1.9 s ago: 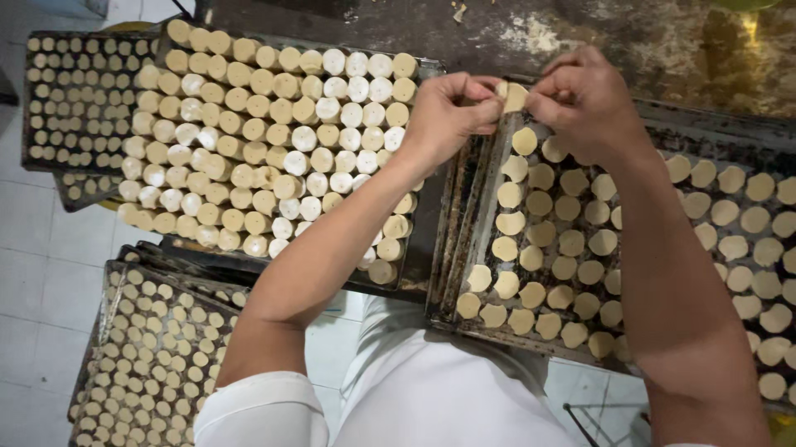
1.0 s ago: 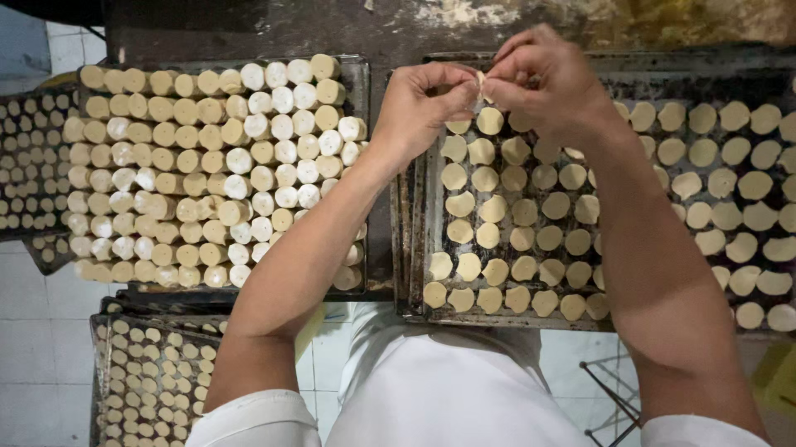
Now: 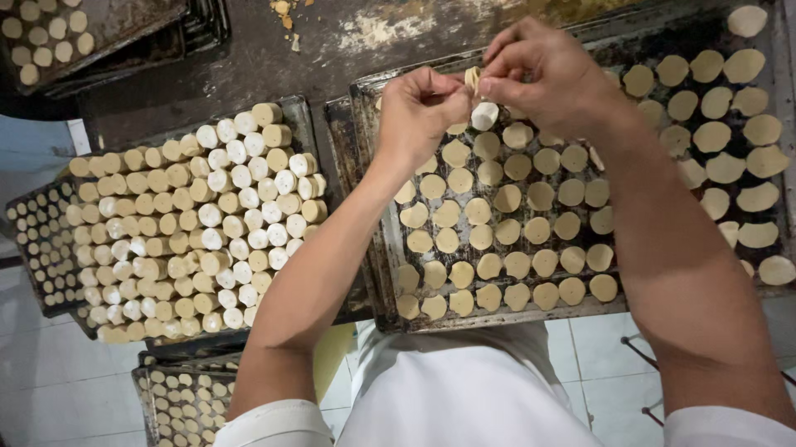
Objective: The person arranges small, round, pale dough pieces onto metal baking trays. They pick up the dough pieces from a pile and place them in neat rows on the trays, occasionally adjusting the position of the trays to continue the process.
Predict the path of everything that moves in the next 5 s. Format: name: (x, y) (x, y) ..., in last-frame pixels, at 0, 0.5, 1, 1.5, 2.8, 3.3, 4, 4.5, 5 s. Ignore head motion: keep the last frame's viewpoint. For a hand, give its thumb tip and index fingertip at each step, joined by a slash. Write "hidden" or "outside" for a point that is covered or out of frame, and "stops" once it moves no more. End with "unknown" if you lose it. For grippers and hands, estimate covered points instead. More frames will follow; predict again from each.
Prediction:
metal baking tray filled with dough rounds: (578, 174) (578, 174) (578, 174) (578, 174) (578, 174) (578, 174) (556, 229) (321, 307) outside
small stack of dough rounds: (471, 81) (504, 72) hidden hidden hidden hidden hidden hidden hidden
small stack of dough rounds: (266, 115) (266, 115) (266, 115) hidden (619, 32) (607, 32) hidden hidden hidden
left hand: (467, 92)/(462, 95) (491, 75)/(496, 77) (538, 53)/(537, 40) (270, 118)/(270, 110) (610, 46)/(614, 11) (592, 60)/(597, 13) (387, 227)/(376, 205) outside outside
right hand: (487, 88)/(494, 88) (533, 65)/(545, 65) (558, 41)/(572, 46) (599, 38)/(616, 21) (631, 38)/(646, 22) (743, 38)/(770, 27) (662, 231)/(665, 219) (468, 289)/(469, 270) outside/(152, 423)

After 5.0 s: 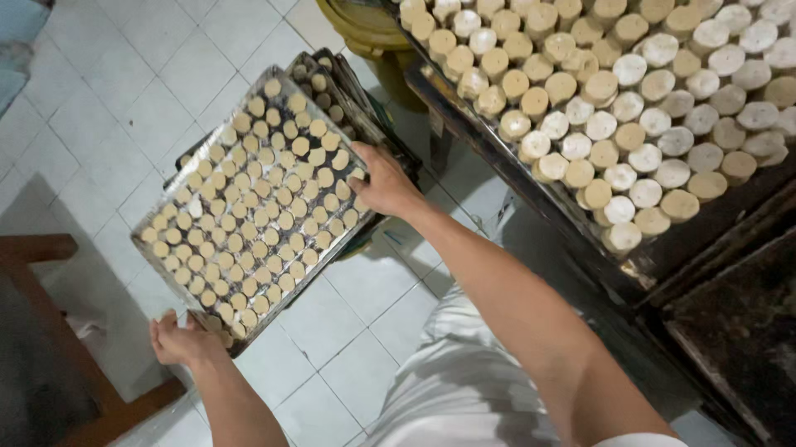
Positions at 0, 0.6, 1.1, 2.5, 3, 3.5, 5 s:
metal baking tray filled with dough rounds: (249, 211) (330, 223) stops
dark stained baking tray: (746, 341) (746, 341) outside outside stops
tall stack of dough rounds: hidden (655, 251) (655, 251) (692, 325) (710, 350) (726, 369) outside
left hand: (178, 319)/(155, 321) (532, 247)/(541, 237) (669, 299)/(733, 296) outside outside outside outside
right hand: (346, 179)/(351, 136) (741, 439)/(773, 414) outside outside outside outside outside

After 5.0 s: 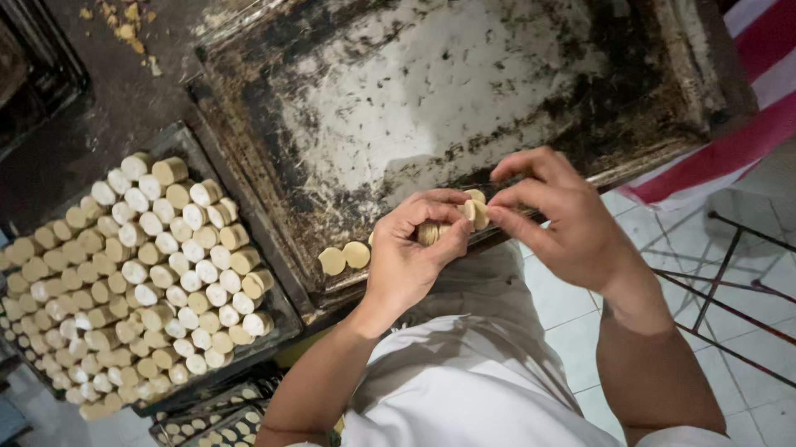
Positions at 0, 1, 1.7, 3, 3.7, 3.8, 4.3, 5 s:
tall stack of dough rounds: (445, 226) (534, 180) (555, 178) (595, 142) (548, 156) (545, 153) (513, 161) (471, 163)
left hand: (467, 226)/(467, 222) (542, 197)/(545, 185) (584, 183)/(586, 157) (622, 150)/(627, 118) (575, 161)/(577, 128) (573, 160)/(575, 124) (535, 164)/(526, 141) (479, 183)/(476, 169)
right hand: (491, 218)/(493, 207) (560, 197)/(570, 186) (630, 160)/(643, 155) (649, 138)/(671, 121) (600, 136)/(609, 131) (591, 144)/(597, 139) (551, 162)/(557, 141) (524, 146)/(538, 131)

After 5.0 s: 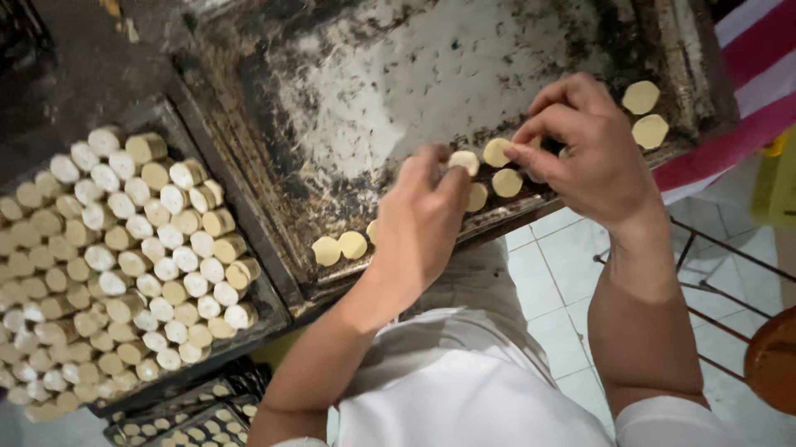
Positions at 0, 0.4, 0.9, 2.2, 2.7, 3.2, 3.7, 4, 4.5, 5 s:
tall stack of dough rounds: (458, 164) (424, 201) (406, 218) (374, 216) (380, 205) (394, 218) (407, 214) (398, 213) (363, 232) (321, 237)
left hand: (464, 185)/(463, 170) (429, 219)/(434, 176) (415, 228)/(411, 201) (384, 225)/(378, 217) (385, 223)/(384, 185) (400, 229)/(394, 202) (412, 226)/(399, 228) (400, 229)/(397, 222) (366, 245)/(365, 243) (320, 253)/(321, 252)
right hand: (509, 151)/(523, 138) (448, 206)/(452, 185) (446, 197)/(453, 191) (523, 126)/(527, 127) (512, 143)/(517, 159) (430, 191)/(445, 184) (423, 213)/(426, 208) (409, 219)/(413, 210) (373, 239)/(374, 226) (369, 209)/(373, 201)

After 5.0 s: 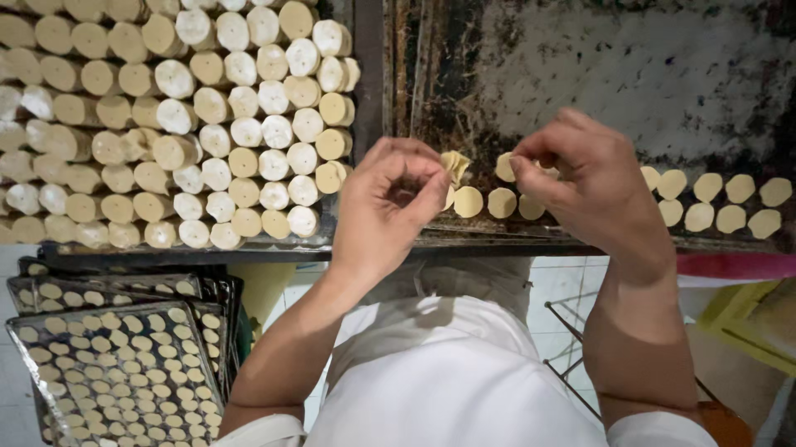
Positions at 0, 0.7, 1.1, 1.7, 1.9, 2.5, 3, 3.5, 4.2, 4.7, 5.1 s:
stack of dough rounds: (332, 176) (332, 176) (332, 176) (332, 176) (332, 176) (327, 181) (358, 165) (379, 144) (443, 138) (504, 125) (538, 127)
left hand: (441, 184)/(440, 183) (438, 181)/(433, 169) (435, 176)/(443, 164) (460, 181)/(448, 155) (446, 168)/(443, 149) (320, 205)/(335, 167) (380, 189)/(373, 140) (401, 158)/(399, 117) (457, 156)/(463, 119) (495, 145)/(482, 140) (524, 147)/(516, 145)
right hand: (513, 164)/(519, 158) (547, 148)/(545, 149) (567, 126)/(560, 128) (562, 138)/(569, 129) (494, 149)/(497, 136) (539, 179)/(551, 174) (408, 174)/(411, 146) (448, 136)/(457, 131) (476, 143)/(483, 135) (520, 138)/(528, 134) (555, 140)/(566, 138)

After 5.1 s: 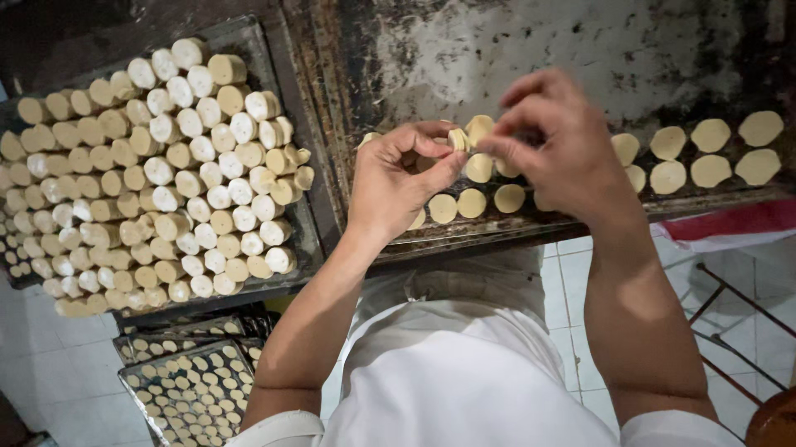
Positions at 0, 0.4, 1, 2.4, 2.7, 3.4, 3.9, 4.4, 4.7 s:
stack of dough rounds: (455, 142) (497, 118) (556, 118) hidden hidden hidden hidden hidden hidden
stack of dough rounds: hidden hidden hidden hidden hidden (322, 145) (349, 136) (367, 132) (389, 118)
left hand: (459, 159)/(450, 159) (494, 137)/(486, 142) (541, 124)/(549, 119) (271, 121)/(275, 117) (288, 123)/(282, 95) (332, 159)/(326, 125) (359, 148)/(358, 121) (376, 146)/(379, 114) (395, 136)/(395, 89)
right hand: (483, 145)/(496, 139) (521, 126)/(529, 112) (589, 116)/(608, 110) (640, 99)/(645, 88) (562, 102)/(576, 88) (342, 151)/(343, 144) (388, 127)/(401, 122) (409, 124)/(414, 120) (439, 110)/(454, 106)

